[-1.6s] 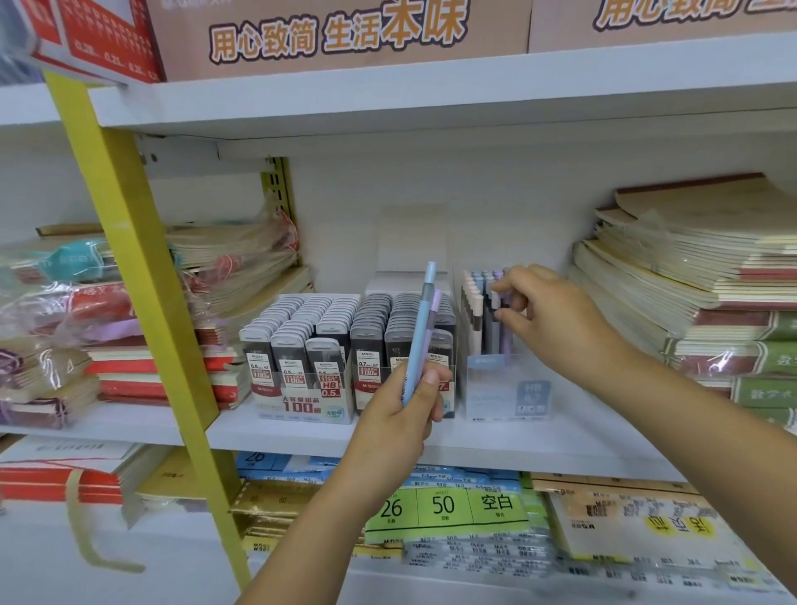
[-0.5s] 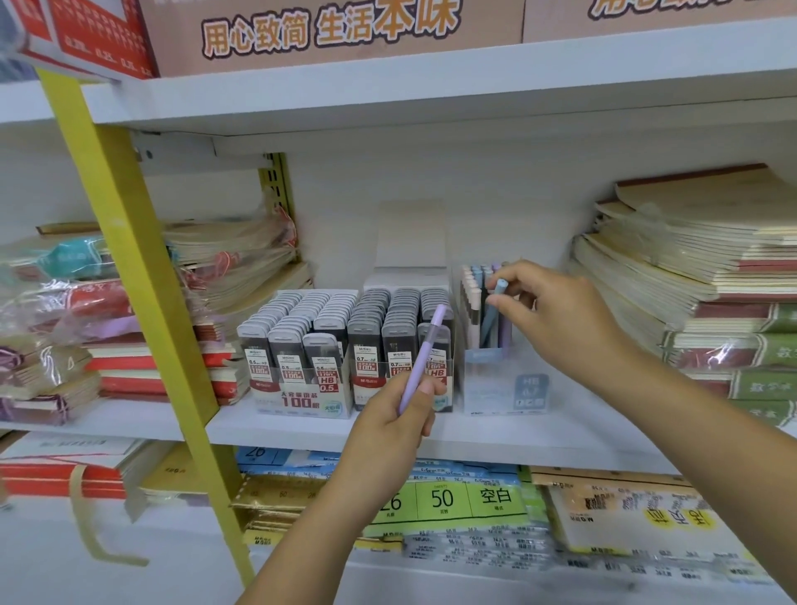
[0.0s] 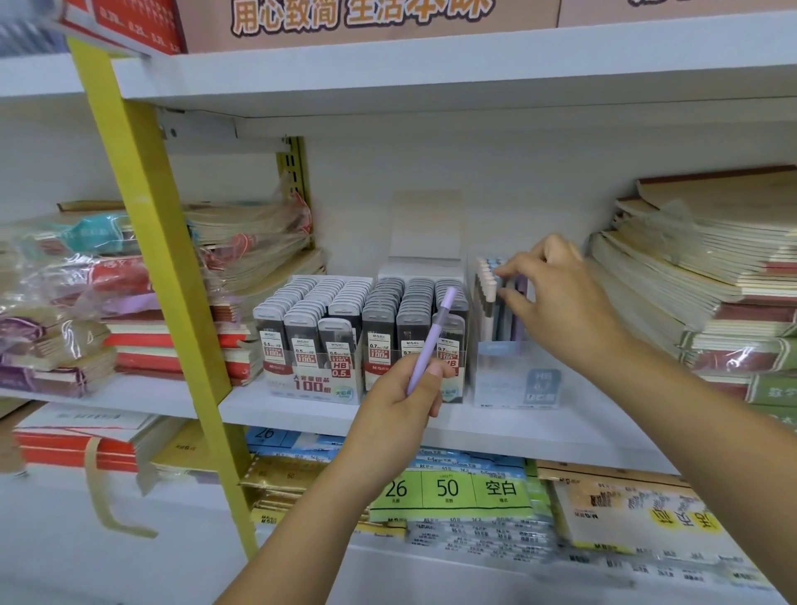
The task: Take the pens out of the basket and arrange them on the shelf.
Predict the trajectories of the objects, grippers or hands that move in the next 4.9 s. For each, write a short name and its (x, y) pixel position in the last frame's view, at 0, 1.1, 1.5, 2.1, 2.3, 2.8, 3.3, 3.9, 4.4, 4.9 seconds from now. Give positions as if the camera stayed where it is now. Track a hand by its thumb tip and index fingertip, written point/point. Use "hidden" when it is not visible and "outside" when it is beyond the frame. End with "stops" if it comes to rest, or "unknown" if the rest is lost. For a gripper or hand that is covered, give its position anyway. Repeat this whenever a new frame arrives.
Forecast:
purple pen: (431, 341) (532, 322) (525, 319) hidden hidden hidden hidden hidden (523, 321) (523, 321)
light blue pen: hidden hidden hidden outside outside outside outside outside (492, 585) (590, 305)
white pen: hidden hidden hidden hidden hidden hidden hidden outside (452, 520) (419, 331)
purple pen: hidden hidden hidden outside outside outside outside outside (439, 536) (409, 332)
left hand: (435, 361)/(458, 371) (476, 372)/(478, 335) (475, 371)/(481, 323) outside outside outside outside outside (466, 574)/(474, 559) (442, 364)/(447, 365)
right hand: (504, 289)/(500, 275) (529, 301)/(535, 284) (530, 302)/(524, 274) outside outside outside outside outside (487, 540)/(478, 538) (593, 282)/(642, 248)

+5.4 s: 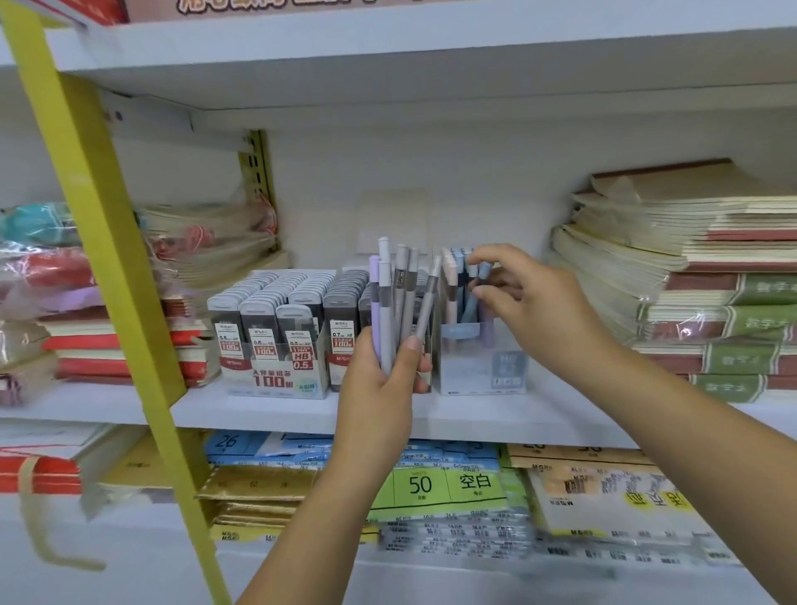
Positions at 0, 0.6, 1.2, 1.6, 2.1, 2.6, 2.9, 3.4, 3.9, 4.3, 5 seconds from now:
grey pen: (427, 303) (426, 306) (494, 268) (488, 285) (508, 270) (498, 282) (501, 287) (499, 287) hidden hidden hidden
grey pen: hidden (407, 300) (413, 302) (423, 305) (423, 305) (423, 304) (421, 303) (428, 312) (490, 267) (512, 263) hidden
grey pen: hidden (394, 300) (397, 301) (404, 304) (406, 304) (406, 303) (404, 302) (410, 310) (426, 285) (415, 278) (443, 292)
white pen: (385, 303) (379, 307) (382, 308) (389, 309) (390, 309) (389, 308) (387, 307) (395, 315) (405, 289) (401, 278) (423, 289)
purple pen: (375, 308) (372, 313) (374, 314) (382, 315) (382, 315) (382, 315) (380, 314) (385, 323) (397, 300) (390, 291) (404, 302)
left hand: (408, 332)/(414, 328) (408, 333)/(413, 330) (411, 335)/(418, 333) (415, 338)/(422, 337) (415, 337)/(423, 336) (414, 334)/(422, 334) (414, 336)/(421, 333) (419, 346)/(426, 347) (432, 321)/(439, 329) (423, 313)/(430, 318) (444, 327)/(446, 322)
right hand: (475, 289)/(463, 260) (471, 273)/(461, 232) (497, 244)/(508, 209) (483, 268)/(487, 237) (506, 246)/(508, 213) (496, 268)/(499, 244) (500, 267)/(503, 251) (501, 260)/(494, 252) (507, 223)/(513, 193) (511, 237)/(512, 211) (502, 234)/(493, 210)

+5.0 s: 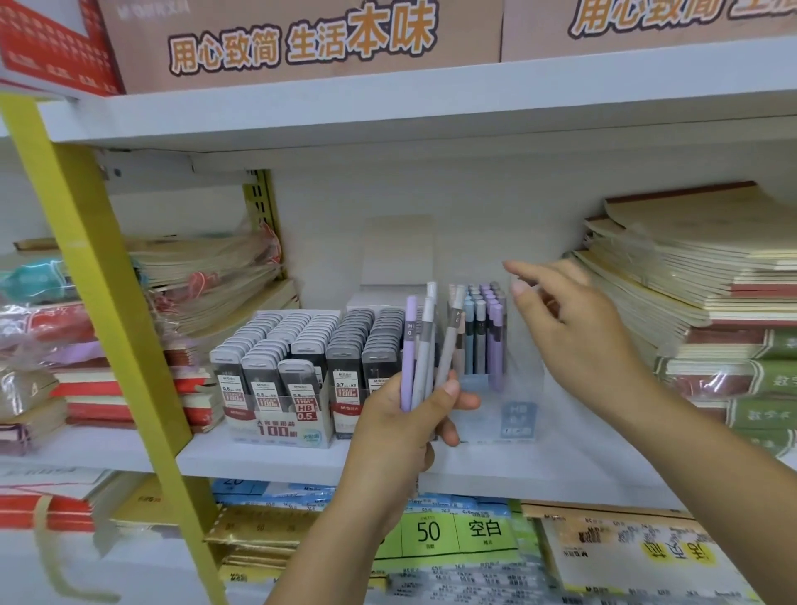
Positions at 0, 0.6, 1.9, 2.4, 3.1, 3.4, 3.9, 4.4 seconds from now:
grey pen: (448, 343) (515, 313) hidden hidden hidden hidden hidden hidden
white pen: (427, 343) (419, 335) (491, 330) (479, 338) (480, 320) hidden hidden hidden
pale pink pen: hidden hidden hidden (417, 390) (437, 362) (495, 306) (468, 339) (456, 354)
purple pen: (408, 353) (395, 353) (403, 363) (400, 368) (422, 366) (388, 367) (381, 374) (386, 369)
left hand: (449, 382)/(451, 373) (423, 372)/(437, 381) (425, 386)/(437, 393) (418, 394)/(438, 387) (448, 392)/(473, 403) (405, 383)/(431, 373) (397, 391)/(422, 386) (410, 390)/(437, 379)
right hand: (509, 284)/(500, 255) (514, 291)/(508, 261) (487, 310)/(484, 284) (475, 324)/(476, 294) (445, 357)/(437, 352) (523, 261)/(516, 253) (468, 311)/(456, 309) (453, 334)/(444, 302)

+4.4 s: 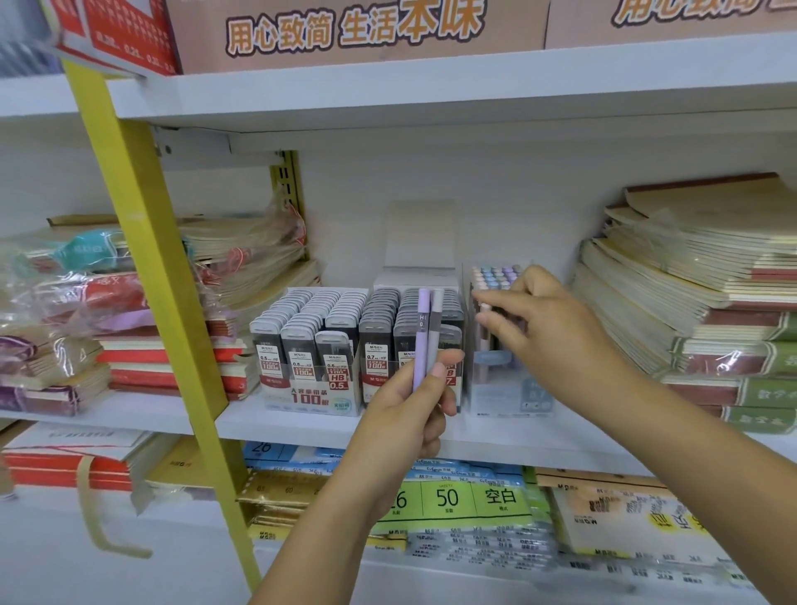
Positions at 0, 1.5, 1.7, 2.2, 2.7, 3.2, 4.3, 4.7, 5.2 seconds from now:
white pen: (433, 334) (511, 325) (509, 324) (509, 324) (509, 324) (509, 324) hidden hidden hidden
purple pen: (421, 341) (439, 345) (449, 344) (554, 295) (525, 332) (523, 330) hidden hidden hidden
left hand: (443, 361)/(469, 351) (451, 363)/(479, 365) (458, 363)/(486, 365) (475, 373)/(473, 332) (473, 379)/(472, 343) (455, 431)/(458, 392) outside outside outside
right hand: (482, 311)/(473, 282) (510, 315)/(502, 290) (507, 295)/(496, 264) (562, 270)/(559, 237) (525, 313)/(526, 289) (566, 365)/(573, 324) outside outside outside

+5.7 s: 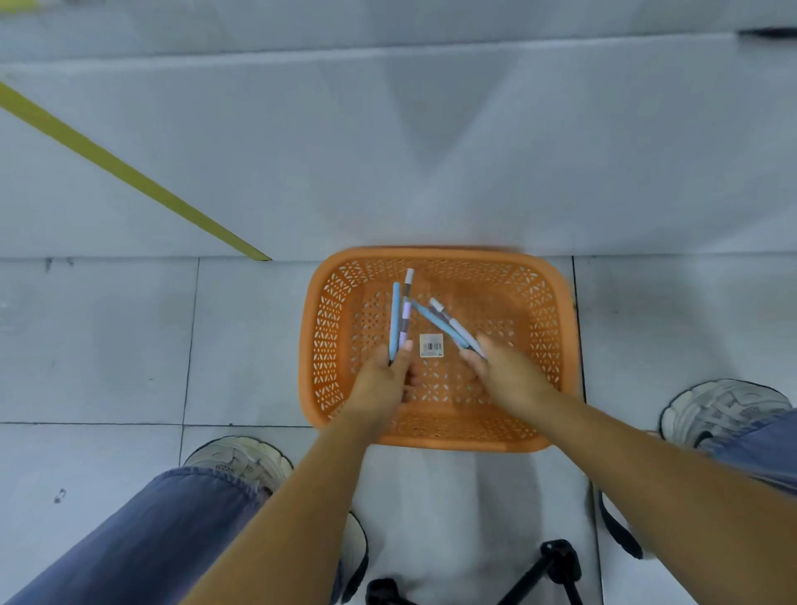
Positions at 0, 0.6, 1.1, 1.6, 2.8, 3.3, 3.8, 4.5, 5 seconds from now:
white pen: (457, 327) (509, 278) hidden hidden hidden hidden hidden hidden hidden
light blue pen: (441, 324) (444, 225) hidden hidden hidden hidden hidden hidden hidden
grey pen: (407, 293) (415, 59) hidden hidden hidden hidden hidden hidden hidden
light blue pen: (395, 321) (379, 217) hidden hidden hidden hidden hidden hidden hidden
left hand: (408, 341)/(413, 349) (500, 274)/(533, 297) unknown
right hand: (461, 348)/(470, 362) (462, 351)/(433, 334) unknown

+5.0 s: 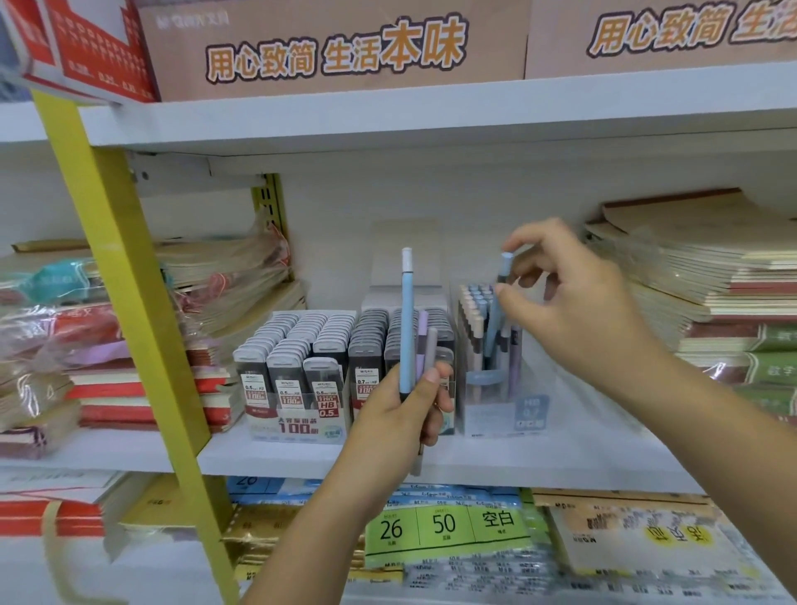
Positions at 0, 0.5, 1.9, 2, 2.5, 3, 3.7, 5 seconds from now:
light blue pen: (497, 309) (485, 331) (489, 342) (489, 342) (489, 342) hidden hidden hidden
grey pen: (407, 293) (412, 310) (552, 311) (544, 319) (533, 333) hidden hidden hidden
pinkish grey pen: (428, 374) (423, 385) (437, 395) (439, 394) (441, 392) (460, 400) (506, 398) (529, 352)
light blue pen: (406, 334) (400, 342) (415, 345) (418, 345) (421, 348) (433, 340) (415, 328) (435, 348)
purple pen: (421, 349) (417, 356) (429, 367) (430, 367) (431, 369) (448, 379) (416, 363) (449, 358)
left hand: (431, 370)/(452, 371) (425, 375)/(448, 379) (440, 382)/(464, 381) (443, 381)/(467, 375) (443, 385)/(464, 374) (461, 380)/(484, 368) (437, 376)/(447, 376) (456, 378)/(479, 368)
right hand: (495, 288)/(503, 253) (486, 305)/(486, 294) (550, 281)/(551, 262) (538, 295)/(539, 279) (522, 317)/(530, 293) (514, 311)/(504, 299) (523, 403)/(512, 397) (530, 335)/(527, 304)

